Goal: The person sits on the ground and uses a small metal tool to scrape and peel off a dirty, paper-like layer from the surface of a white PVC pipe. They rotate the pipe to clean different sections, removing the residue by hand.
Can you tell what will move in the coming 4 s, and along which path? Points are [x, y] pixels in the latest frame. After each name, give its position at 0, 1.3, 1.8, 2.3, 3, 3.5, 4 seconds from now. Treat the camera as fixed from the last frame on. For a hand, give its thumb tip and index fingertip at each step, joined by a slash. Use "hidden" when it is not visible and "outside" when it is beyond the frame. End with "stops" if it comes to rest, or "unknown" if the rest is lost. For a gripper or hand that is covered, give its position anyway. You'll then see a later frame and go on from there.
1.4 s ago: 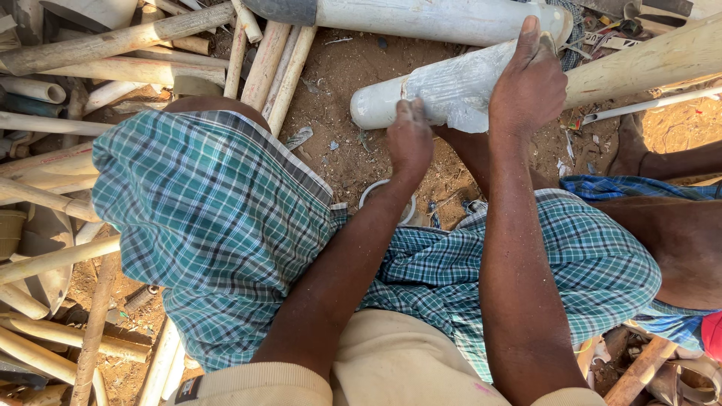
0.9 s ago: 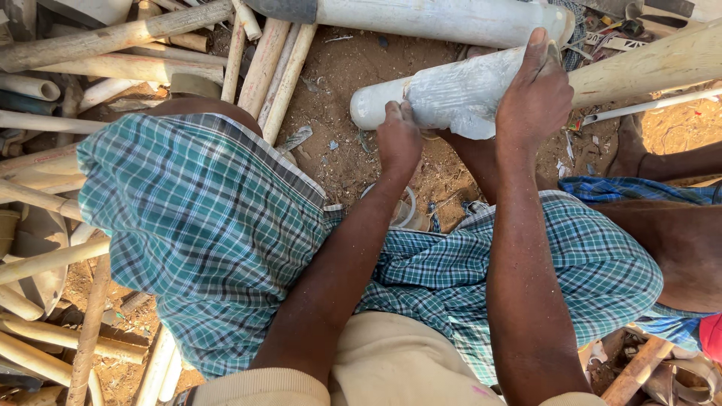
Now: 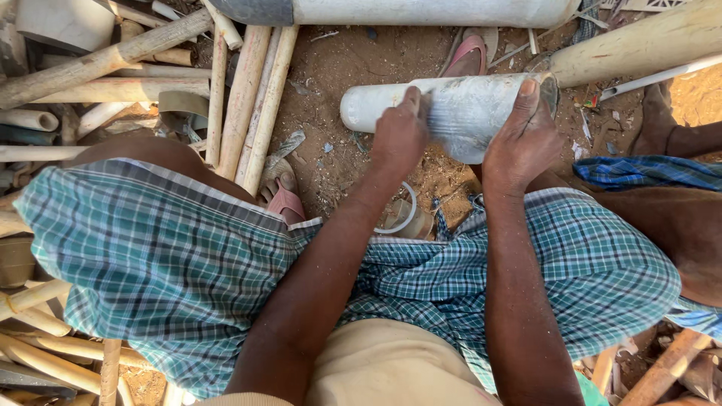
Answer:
short white PVC pipe with peeling layer: [449, 108] [447, 108] [451, 108] [441, 106] [431, 105] [430, 135] [441, 127]
small metal scraping blade: [425, 106] [485, 160] [444, 112] [421, 90] [391, 48] [394, 76] [404, 68]
left hand: [436, 100]/[430, 109] [480, 146]/[475, 144] [476, 126]/[442, 95] [465, 114]/[435, 73] [429, 65]/[397, 51] [437, 88]/[398, 74] [447, 85]/[398, 69]
right hand: [531, 86]/[524, 89] [548, 85]/[515, 122] [567, 79]/[536, 125] [481, 105]/[488, 134] [372, 158]/[424, 100] [385, 195]/[424, 123] [379, 205]/[440, 126]

